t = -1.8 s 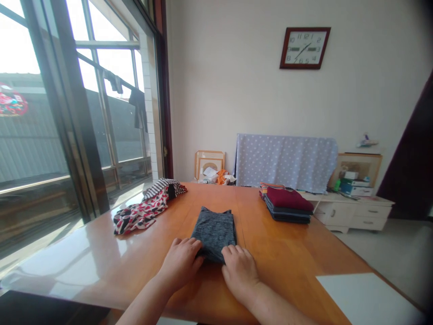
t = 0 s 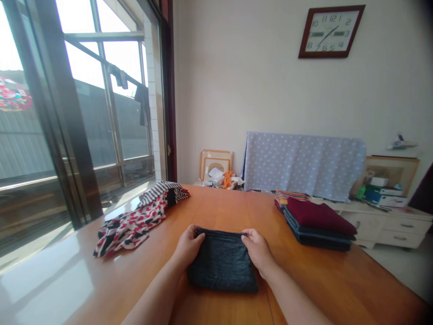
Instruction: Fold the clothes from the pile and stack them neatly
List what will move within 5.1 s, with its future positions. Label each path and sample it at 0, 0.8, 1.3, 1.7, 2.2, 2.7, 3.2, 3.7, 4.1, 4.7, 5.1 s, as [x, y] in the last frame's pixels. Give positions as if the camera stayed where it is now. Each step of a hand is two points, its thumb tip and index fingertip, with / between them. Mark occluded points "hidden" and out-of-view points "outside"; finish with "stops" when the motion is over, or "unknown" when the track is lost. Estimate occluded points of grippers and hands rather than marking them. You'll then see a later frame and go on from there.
left hand: [206, 235]/[204, 234] [219, 252]/[220, 241] unknown
right hand: [243, 237]/[242, 234] [230, 252]/[227, 241] [228, 259]/[231, 240] [227, 259]/[231, 240] [252, 240]/[249, 245] [247, 262]/[253, 268] [254, 266]/[251, 262] [258, 268]/[264, 274] [258, 281]/[266, 289] [259, 276]/[263, 283] [255, 242]/[252, 247]

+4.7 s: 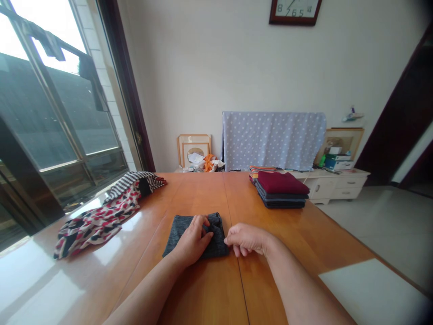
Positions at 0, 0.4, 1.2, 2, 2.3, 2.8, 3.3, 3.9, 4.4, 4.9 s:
left hand: [209, 235]/[209, 227] [211, 239]/[209, 228] [213, 242]/[217, 230] [215, 246]/[215, 234] [205, 237]/[208, 231] [188, 217]/[187, 213] [164, 232]/[158, 245] [170, 250]/[170, 250] [165, 259]/[166, 245] [183, 226]/[187, 223]
right hand: [227, 241]/[230, 246] [224, 215]/[223, 219] [221, 214]/[219, 211] [230, 209]/[223, 208] [209, 224]/[209, 214] [206, 235]/[209, 220] [207, 236]/[211, 220] unknown

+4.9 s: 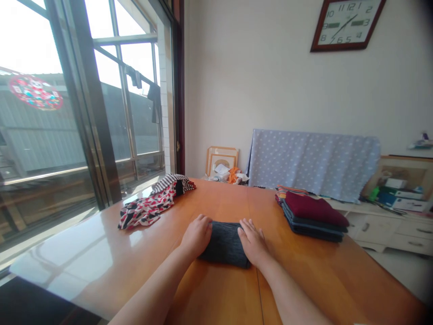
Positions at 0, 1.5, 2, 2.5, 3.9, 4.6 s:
dark gray heathered garment: [225, 243] [219, 242] [219, 241] [219, 239] [323, 195] [318, 200]
left hand: [212, 225]/[215, 223] [205, 233]/[197, 234] [207, 237]/[204, 234] [208, 229]/[206, 227] [307, 189]/[298, 180] [303, 196]/[295, 187]
right hand: [240, 230]/[239, 221] [236, 238]/[244, 240] [235, 242]/[239, 239] [237, 237]/[238, 233] [342, 196]/[339, 188] [337, 201]/[341, 193]

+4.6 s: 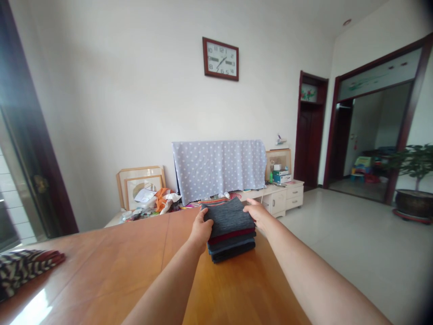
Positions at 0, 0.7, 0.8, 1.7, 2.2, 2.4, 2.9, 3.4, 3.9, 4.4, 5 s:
left hand: [214, 220]/[208, 209] [210, 219]/[205, 205] [211, 222]/[206, 206] [220, 222]/[222, 219] [223, 219]/[221, 215] [210, 212]/[213, 211] [202, 233]/[203, 232] [219, 236]/[219, 225] [219, 237]/[218, 225] [219, 241]/[219, 225] [220, 244]/[218, 225]
right hand: [244, 210]/[247, 199] [244, 212]/[246, 198] [244, 214]/[246, 198] [227, 212]/[225, 210] [226, 214]/[224, 211] [232, 205]/[230, 202] [258, 223]/[257, 226] [251, 221]/[253, 220] [253, 222]/[254, 221] [254, 220]/[255, 222] [250, 220]/[253, 224]

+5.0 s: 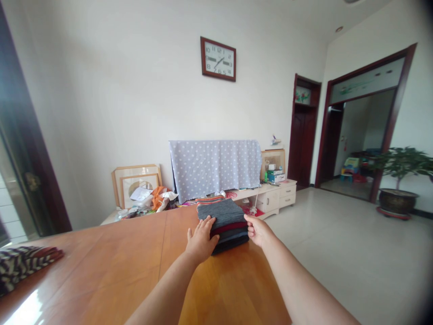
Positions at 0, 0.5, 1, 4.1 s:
left hand: [216, 237]/[215, 220] [206, 244]/[197, 224] [183, 284]/[179, 261] outside
right hand: [245, 215]/[247, 219] [251, 220]/[253, 224] [219, 270]/[221, 273] unknown

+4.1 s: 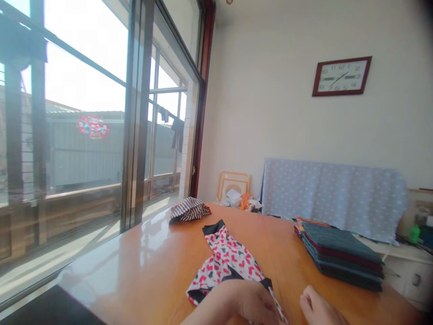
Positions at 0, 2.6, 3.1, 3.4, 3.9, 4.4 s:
heart-print garment with black trim: [233, 269] [245, 267] [241, 267] [238, 269] [244, 280] [247, 281]

